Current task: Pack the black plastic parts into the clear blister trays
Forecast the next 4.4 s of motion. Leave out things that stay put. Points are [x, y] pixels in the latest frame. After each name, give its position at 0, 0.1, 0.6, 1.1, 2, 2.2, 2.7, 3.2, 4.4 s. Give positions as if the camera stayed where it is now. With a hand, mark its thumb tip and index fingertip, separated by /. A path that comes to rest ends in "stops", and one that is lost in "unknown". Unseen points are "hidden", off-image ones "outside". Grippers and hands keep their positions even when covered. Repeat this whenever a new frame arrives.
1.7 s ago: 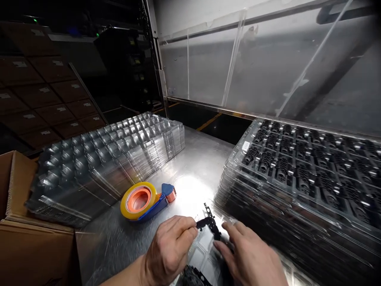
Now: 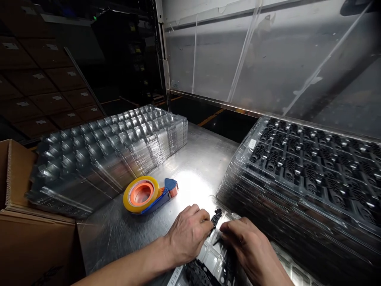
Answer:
black plastic part: [215, 217] [214, 220] [214, 224] [226, 230] [227, 243] stops
black plastic part: [219, 240] [217, 245] [225, 263] [225, 263] hidden hidden hidden hidden hidden
left hand: [209, 229]/[212, 231] [207, 230]/[210, 232] [215, 240]/[219, 237] [221, 243]/[228, 238] [229, 267]/[228, 261] [232, 267]/[230, 259] [230, 246]/[231, 248] [229, 240]/[232, 243] [251, 272]/[255, 257]
right hand: [225, 233]/[220, 237] [222, 235]/[218, 241] [243, 273]/[231, 254] unknown

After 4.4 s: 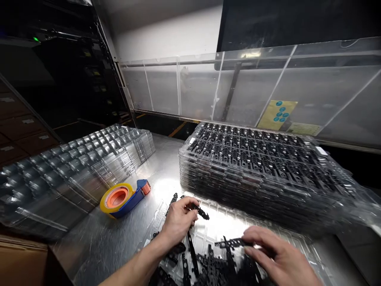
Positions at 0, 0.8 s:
left hand: [195, 214]/[199, 207] [206, 232]/[203, 229]

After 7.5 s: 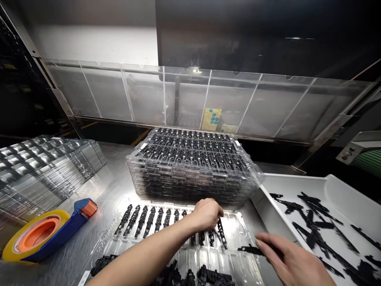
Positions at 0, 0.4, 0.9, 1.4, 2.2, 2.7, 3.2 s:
black plastic part: [252, 250] [231, 231] [227, 227] stops
left hand: [217, 218]/[223, 217] [220, 224]/[219, 222] [222, 232]/[219, 227] [223, 235]/[218, 230] [211, 239]/[208, 243] [211, 237]/[213, 242] [228, 259]/[222, 259]
right hand: [252, 235]/[250, 237] [227, 208]/[231, 220] [231, 229]/[223, 222] [233, 233]/[228, 225] [231, 234]/[228, 225] unknown

